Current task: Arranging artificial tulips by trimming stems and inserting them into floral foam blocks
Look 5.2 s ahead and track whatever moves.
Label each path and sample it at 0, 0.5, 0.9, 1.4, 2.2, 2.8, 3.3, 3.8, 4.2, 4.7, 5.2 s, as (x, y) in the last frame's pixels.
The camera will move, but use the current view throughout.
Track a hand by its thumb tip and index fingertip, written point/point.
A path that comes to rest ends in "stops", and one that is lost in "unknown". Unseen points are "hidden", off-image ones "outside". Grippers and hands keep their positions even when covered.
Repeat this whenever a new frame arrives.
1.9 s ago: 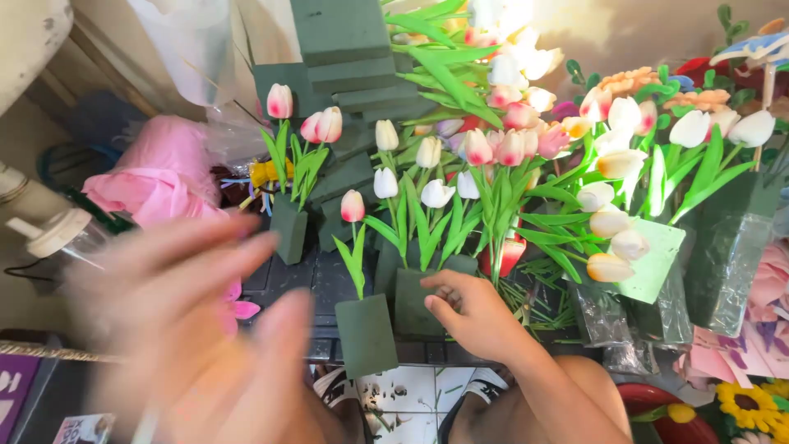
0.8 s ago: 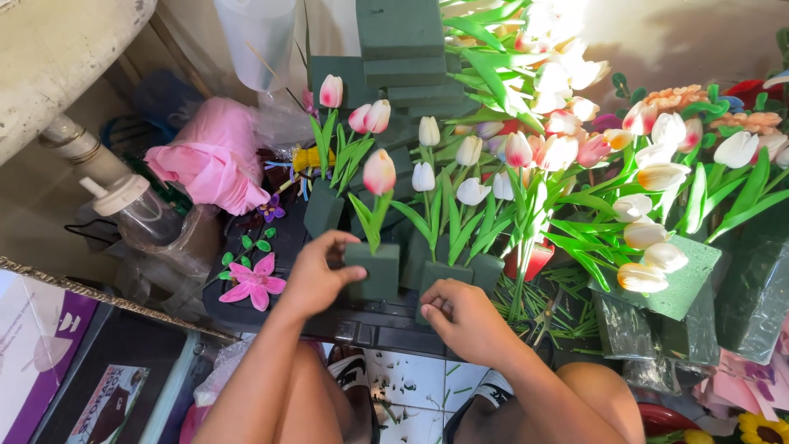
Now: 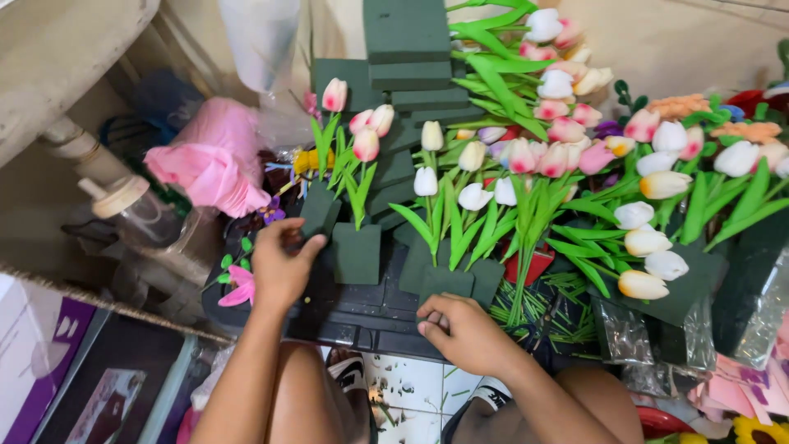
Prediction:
pink artificial tulip with stem and leaves: hidden hidden hidden hidden hidden hidden hidden hidden (519, 233) (539, 226) (499, 205)
black-handled scissors: hidden hidden (589, 321) (589, 321) (589, 321) (589, 321) hidden hidden hidden hidden (542, 336)
left hand: (330, 246)/(310, 227) (540, 436)/(587, 404) (525, 385)/(590, 379) (537, 416)/(595, 399) (414, 93)/(427, 51) (400, 60)/(410, 30) (424, 89)/(430, 62) (492, 253)/(505, 237) (506, 289)/(515, 279) (525, 283)/(526, 273) (518, 254)/(513, 254)
right hand: (420, 324)/(419, 319) (417, 338)/(413, 325) (449, 308)/(441, 303) (453, 304)/(446, 298) (428, 303)/(424, 302) (429, 301)/(425, 300) (511, 300)/(520, 308) (503, 286)/(511, 288) (513, 292)/(509, 293) (529, 288)/(517, 285) (516, 342)/(537, 351)

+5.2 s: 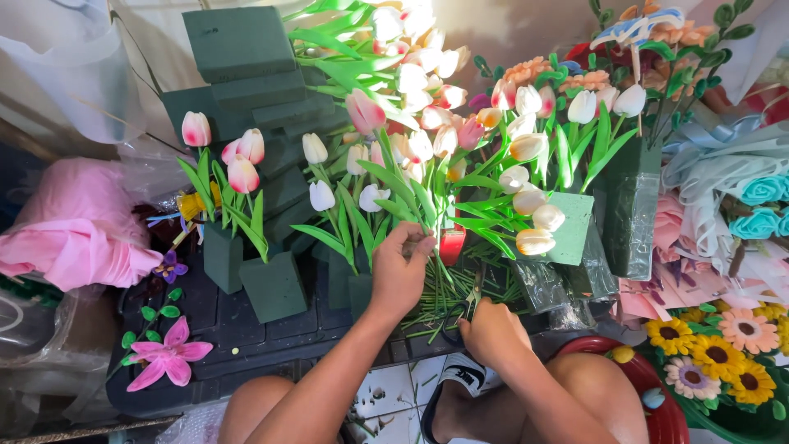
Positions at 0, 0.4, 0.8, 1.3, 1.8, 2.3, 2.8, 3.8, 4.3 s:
pink artificial tulip with stem and leaves: (403, 197) (361, 193) (334, 217) (327, 230) (367, 255) (358, 276) (351, 294) stops
black-handled scissors: (472, 311) (474, 306) (483, 327) (459, 346) (460, 345) (469, 337) stops
left hand: (433, 239)/(429, 241) (414, 236)/(412, 233) (390, 253)/(384, 245) (388, 249)/(376, 245) (424, 279)/(413, 272) (431, 299)/(426, 287) (407, 311)/(397, 289) (414, 296)/(404, 298) (405, 297)/(402, 306)
right hand: (459, 319)/(481, 321) (463, 321)/(485, 310) (465, 348)/(478, 323) (447, 345)/(435, 340) (436, 335)/(431, 332) (438, 330)/(438, 334) (436, 338)/(439, 342) (443, 333)/(450, 343) (442, 328)/(442, 338)

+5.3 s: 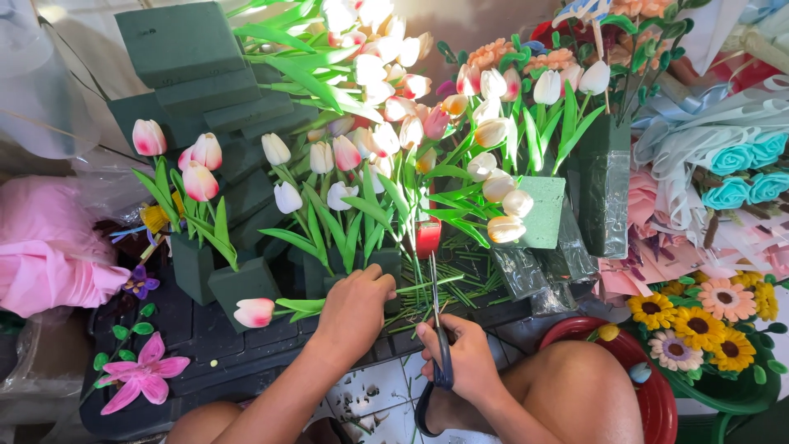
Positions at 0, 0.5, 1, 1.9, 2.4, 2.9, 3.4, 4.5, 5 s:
pink artificial tulip with stem and leaves: (330, 303) (330, 308) (333, 315) (338, 320) (334, 317) (317, 308) (313, 306) (313, 303) (272, 292)
black-handled scissors: (438, 326) (437, 324) (437, 326) (442, 331) (439, 324) (471, 313) hidden hidden (454, 312)
left hand: (378, 296)/(386, 301) (392, 288)/(392, 293) (386, 301)/(395, 303) (399, 299)/(401, 307) (394, 297)/(394, 306) (380, 285)/(378, 294) (375, 289)/(375, 295) (408, 298)/(401, 304) (370, 277)/(367, 285)
right hand: (419, 323)/(423, 338) (420, 316)/(423, 336) (420, 317)/(425, 342) (424, 327)/(427, 343) (434, 319)/(419, 337) (467, 321)/(482, 316) (435, 291)/(433, 263) (417, 299)/(421, 301) (453, 287)/(455, 291)

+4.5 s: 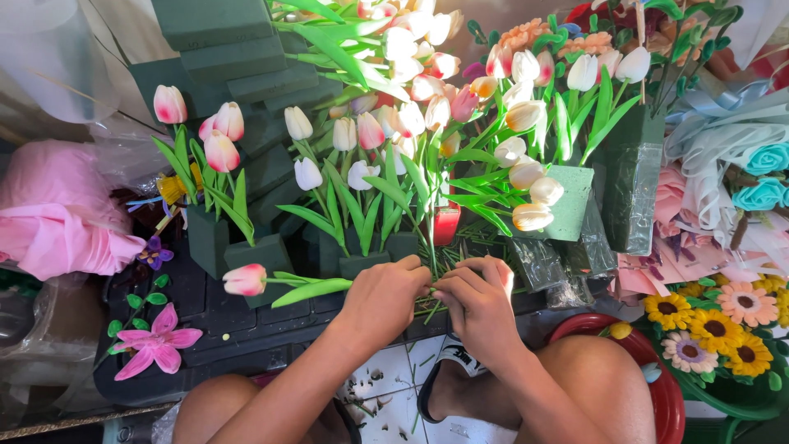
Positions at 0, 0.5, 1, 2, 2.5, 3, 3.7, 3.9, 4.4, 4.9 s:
pink artificial tulip with stem and leaves: (328, 285) (288, 272) (308, 286) (399, 363) (409, 362) (417, 335) (428, 299) (428, 290) (428, 297) (426, 301)
left hand: (424, 285)/(417, 291) (387, 262)/(383, 270) (404, 276)/(397, 283) (436, 291)/(440, 290) (443, 288)/(448, 290) (448, 281)/(452, 283) (426, 304)/(438, 320) (426, 297)/(439, 310) (430, 302)/(431, 323) (425, 304)/(440, 318)
right hand: (434, 287)/(438, 289) (469, 277)/(472, 281) (433, 279)/(427, 260) (447, 278)/(425, 261) (447, 276)/(424, 282) (460, 267)/(435, 269) (476, 248)/(452, 248) (464, 253)/(461, 236) (462, 260)/(429, 270) (472, 258)/(474, 235)

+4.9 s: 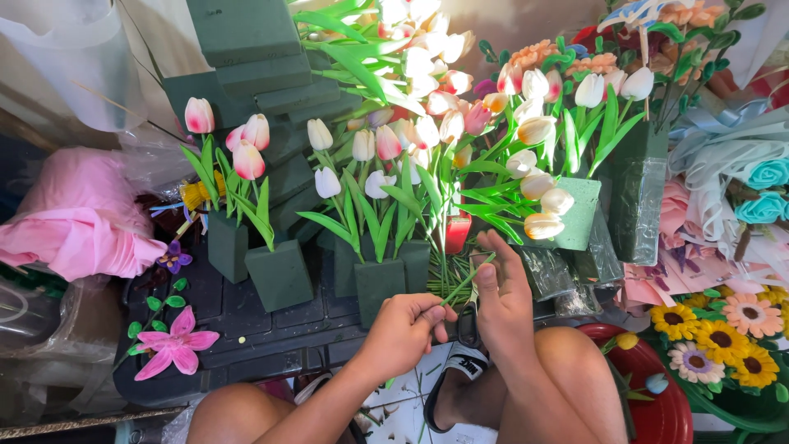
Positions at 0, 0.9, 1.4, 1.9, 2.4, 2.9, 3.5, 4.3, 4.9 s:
pink artificial tulip with stem and leaves: (441, 305) (447, 302) (445, 303) (414, 315) (411, 333) (448, 324) (480, 319) (483, 318) (472, 309)
left hand: (440, 308)/(455, 322) (444, 309)/(456, 324) (444, 307)/(455, 323) (429, 312)/(427, 324) (416, 334)/(426, 350) (463, 328)/(472, 332) (478, 323)/(481, 340) (480, 325)/(477, 341) (470, 312)/(482, 325)
right hand: (487, 263)/(488, 241) (481, 258)/(462, 259) (480, 259)/(462, 262) (506, 299)/(495, 295) (528, 329)/(512, 317) (519, 298)/(503, 288) (510, 285)/(488, 287) (514, 287)/(489, 295) (505, 292)/(500, 260)

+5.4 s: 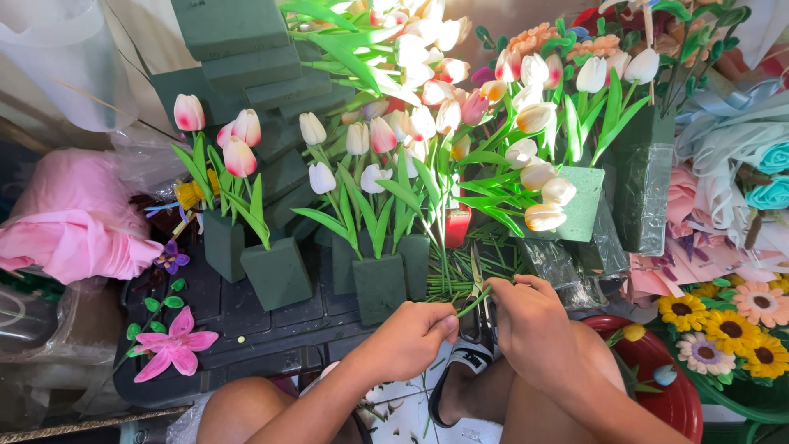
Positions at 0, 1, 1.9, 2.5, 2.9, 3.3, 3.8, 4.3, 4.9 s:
pink artificial tulip with stem and leaves: (459, 314) (403, 345) (461, 305) (464, 305) (429, 318) (431, 325) (431, 315) (442, 314) (455, 303)
left hand: (449, 320)/(449, 343) (442, 340)/(438, 363) (462, 308)/(462, 331) (461, 310)/(461, 331) (454, 293)/(453, 317) (457, 298)/(456, 324) (450, 308)/(444, 334) (457, 316)/(456, 340) (456, 305)/(459, 327)
right hand: (509, 298)/(486, 288) (534, 319)/(518, 328) (483, 270)/(468, 251) (484, 275)/(455, 284) (487, 274)/(476, 252) (485, 275)/(482, 258) (516, 284)/(502, 287) (521, 281)/(503, 284) (509, 275)/(506, 295)

